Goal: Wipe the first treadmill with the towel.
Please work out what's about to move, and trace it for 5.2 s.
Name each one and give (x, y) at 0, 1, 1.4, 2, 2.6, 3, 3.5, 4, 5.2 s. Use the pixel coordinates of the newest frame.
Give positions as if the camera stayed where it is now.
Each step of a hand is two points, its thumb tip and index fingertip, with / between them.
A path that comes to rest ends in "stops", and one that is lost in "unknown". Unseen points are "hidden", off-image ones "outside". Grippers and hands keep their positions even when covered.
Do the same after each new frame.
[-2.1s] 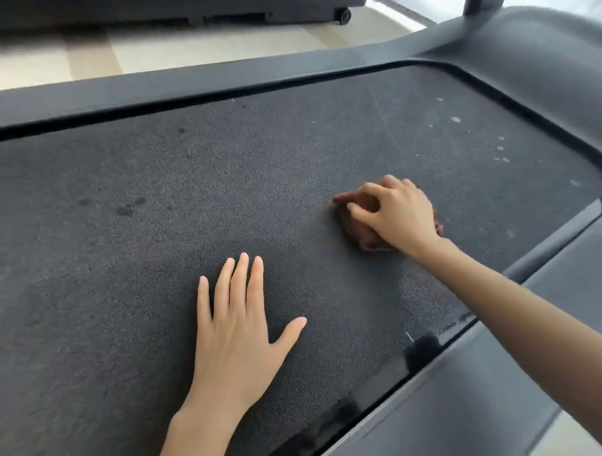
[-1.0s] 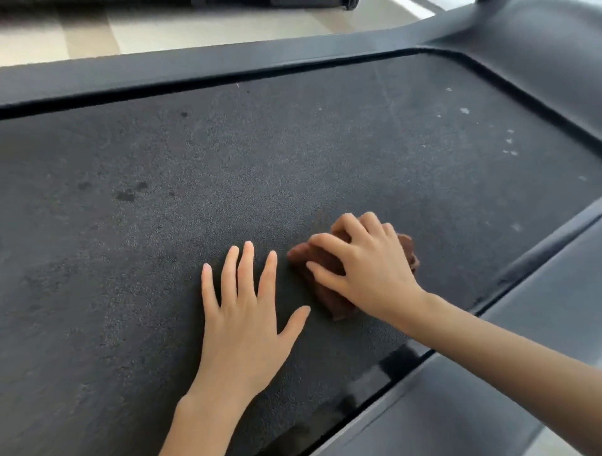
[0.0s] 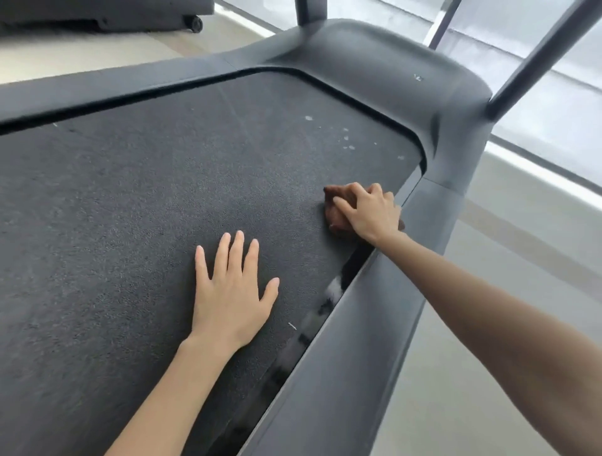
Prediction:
brown towel: (356, 211) (362, 186) (399, 151) (396, 143) (377, 136) (353, 166) (345, 149) (347, 153) (36, 400)
left hand: (275, 274)/(250, 237) (306, 229)/(286, 199) (351, 195)/(337, 172) (348, 203)/(336, 188) (348, 202)/(335, 187) (348, 201)/(336, 185) (346, 195)/(339, 181) (277, 245)/(282, 221) outside
right hand: (335, 198)/(347, 190) (347, 177)/(353, 169) (385, 139)/(394, 138) (381, 129)/(390, 129) (364, 123)/(372, 122) (337, 156)/(338, 151) (329, 139)/(335, 134) (330, 143)/(336, 138) outside

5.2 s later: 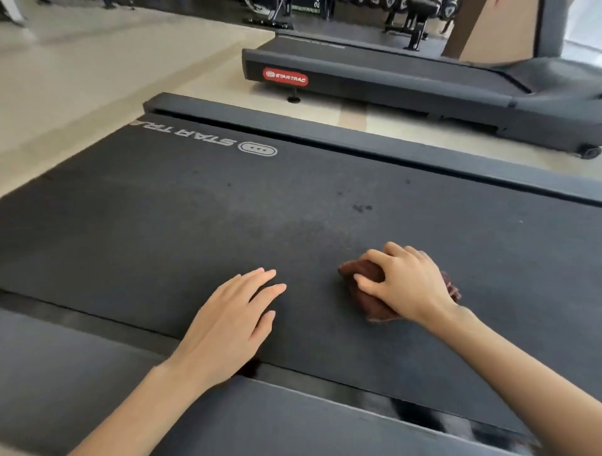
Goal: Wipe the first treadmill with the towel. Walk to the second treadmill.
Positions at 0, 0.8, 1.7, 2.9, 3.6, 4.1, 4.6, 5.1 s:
brown towel: (390, 288) (4, 336) outside hidden hidden hidden hidden hidden
left hand: (270, 309)/(279, 291) outside unknown
right hand: (354, 270)/(359, 262) outside unknown

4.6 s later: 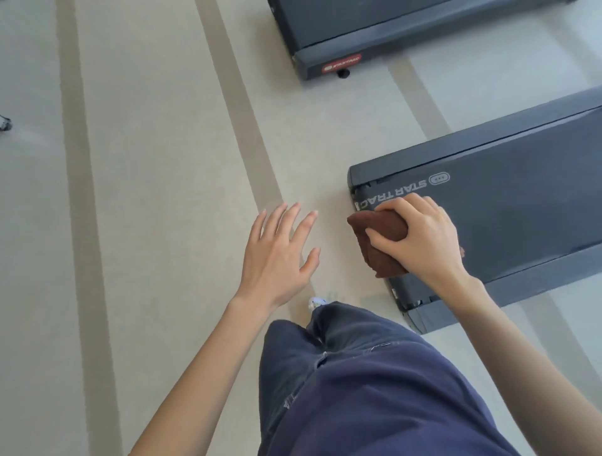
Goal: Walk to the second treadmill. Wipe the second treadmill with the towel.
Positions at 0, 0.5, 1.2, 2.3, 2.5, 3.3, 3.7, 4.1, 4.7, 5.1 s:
brown towel: (395, 242) (368, 142) (349, 86) outside outside (399, 116) (384, 181) (380, 196) (414, 242) (381, 198)
left hand: (313, 247)/(308, 216) (288, 117)/(301, 98) (310, 34)/(334, 31) outside outside (426, 96)/(435, 108) (407, 169)/(413, 177) (401, 187)/(407, 197) stops
right hand: (368, 229)/(376, 214) (356, 123)/(368, 117) (350, 70)/(362, 69) outside outside (413, 114)/(413, 122) (394, 180)/(394, 186) (389, 194)/(388, 202) (427, 239)/(423, 247) (391, 197)/(388, 202)

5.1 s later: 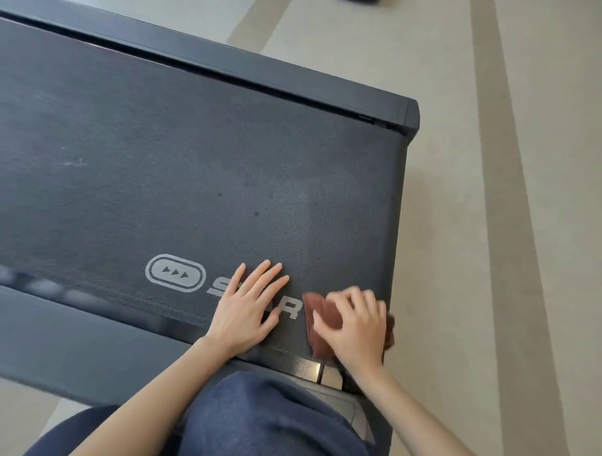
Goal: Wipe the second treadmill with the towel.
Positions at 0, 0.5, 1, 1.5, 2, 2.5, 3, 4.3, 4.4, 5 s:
brown towel: (343, 325) (283, 225) (275, 233) (251, 214) (232, 300) (227, 199) (187, 269) (95, 241) (92, 254) (64, 202)
left hand: (277, 308)/(283, 279) (213, 266)/(206, 238) (211, 265)/(205, 238) (190, 263)/(196, 236) (160, 253)/(171, 224) (153, 248)/(169, 219) (151, 245)/(162, 218) (21, 239)/(32, 214) (33, 240)/(33, 215) outside
right hand: (318, 312)/(329, 305) (258, 216)/(271, 212) (249, 227)/(260, 220) (225, 206)/(237, 198) (207, 294)/(216, 282) (206, 185)/(220, 178) (166, 256)/(183, 249) (52, 241)/(72, 231) (52, 261)/(70, 248) (26, 196)/(50, 186)

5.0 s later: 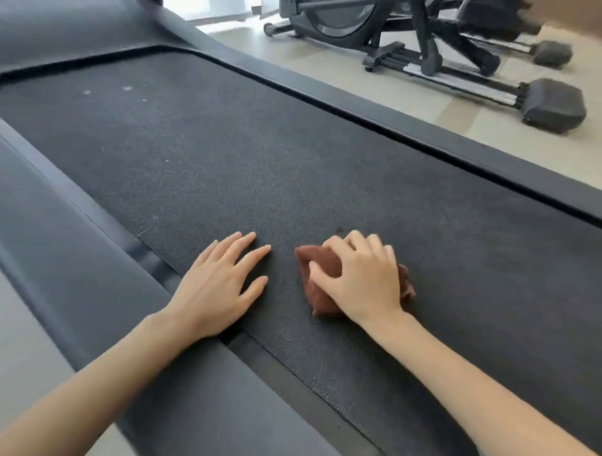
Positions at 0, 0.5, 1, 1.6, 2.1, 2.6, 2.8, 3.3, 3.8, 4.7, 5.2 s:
brown towel: (346, 279) (403, 226) (328, 290) (327, 241) (284, 237) (322, 169) (263, 195) (267, 179) (183, 255) (214, 257) (259, 135)
left hand: (267, 276)/(271, 241) (254, 253)/(270, 228) (243, 256)/(255, 229) (250, 234)/(272, 215) (233, 226)/(244, 210) (215, 229)/(224, 212) (194, 222)/(204, 216) (125, 210)/(127, 187) (130, 188)/(134, 166) (130, 192)/(138, 169) (113, 167)/(137, 148)
right hand: (314, 261)/(329, 253) (383, 196)/(404, 200) (303, 263)/(320, 262) (302, 225)/(315, 218) (257, 217)/(275, 214) (298, 152)/(314, 151) (234, 179)/(251, 175) (237, 163)/(254, 159) (146, 246)/(166, 239) (195, 240)/(213, 238) (236, 117)/(253, 119)

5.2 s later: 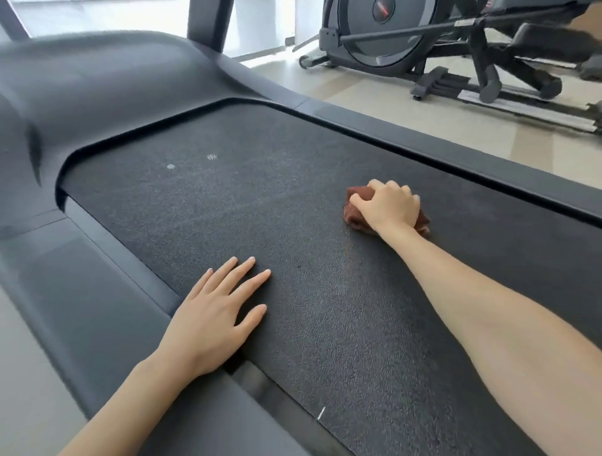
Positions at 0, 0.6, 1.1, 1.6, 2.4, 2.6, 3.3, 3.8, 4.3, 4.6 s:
brown towel: (380, 212) (358, 267) (263, 297) (297, 251) (214, 224) (193, 257) (211, 258) (209, 236) (251, 179) (225, 206)
left hand: (261, 305)/(271, 261) (211, 278)/(227, 247) (191, 249)/(219, 225) (166, 256)/(183, 226) (146, 234)/(166, 207) (140, 236)/(166, 207) (144, 234)/(166, 207) (154, 237)/(165, 206) (153, 236)/(165, 207) (87, 207)/(114, 188)
right hand: (354, 192)/(368, 191) (324, 254)/(334, 247) (232, 271)/(251, 271) (276, 223)/(299, 223) (183, 205)/(210, 205) (168, 235)/(189, 236) (198, 245)/(207, 234) (183, 228)/(205, 218) (225, 163)/(243, 163) (202, 196)/(219, 192)

